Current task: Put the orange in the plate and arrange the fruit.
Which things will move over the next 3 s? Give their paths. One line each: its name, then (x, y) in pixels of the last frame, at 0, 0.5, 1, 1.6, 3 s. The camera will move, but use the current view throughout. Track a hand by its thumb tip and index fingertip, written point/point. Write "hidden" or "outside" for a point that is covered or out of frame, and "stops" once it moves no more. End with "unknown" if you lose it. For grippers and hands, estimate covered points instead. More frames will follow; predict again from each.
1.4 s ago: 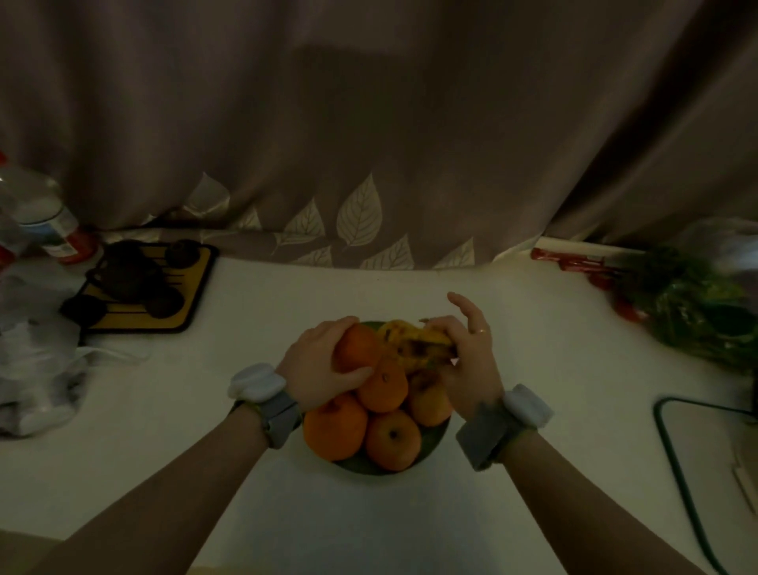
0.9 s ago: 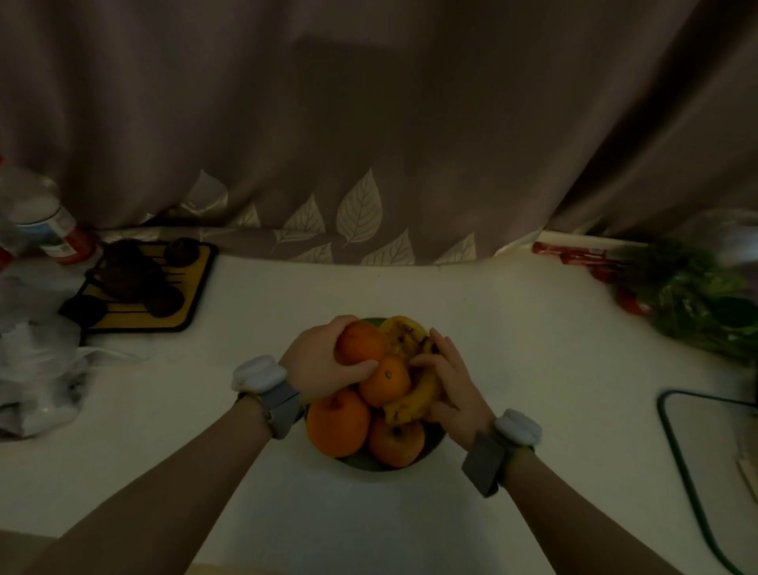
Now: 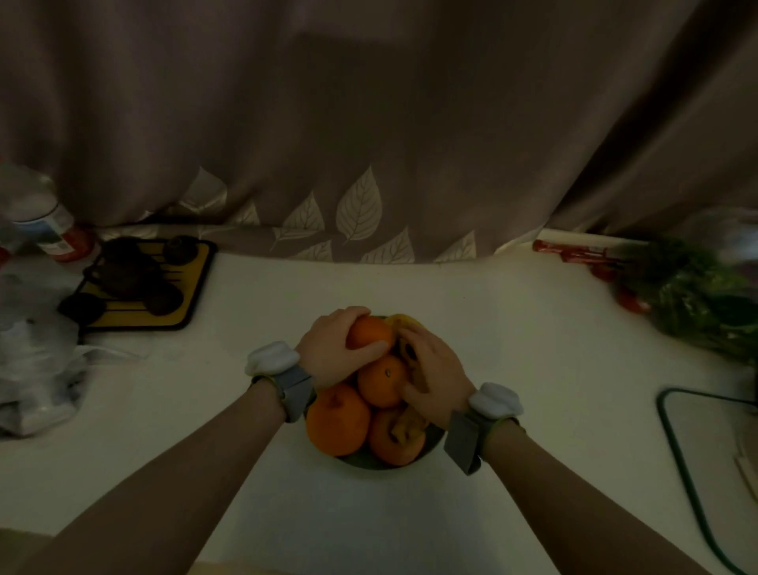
small dark orange: (371, 337) (380, 331) (381, 332) (380, 333) (342, 372)
left hand: (392, 342)/(371, 306) (391, 333)/(378, 297) (388, 326)/(380, 287) (385, 347)/(383, 301) (346, 402)/(324, 317)
right hand: (397, 380)/(395, 324) (414, 345)/(430, 338) (411, 339)/(430, 322) (430, 338)/(439, 323) (430, 380)/(445, 340)

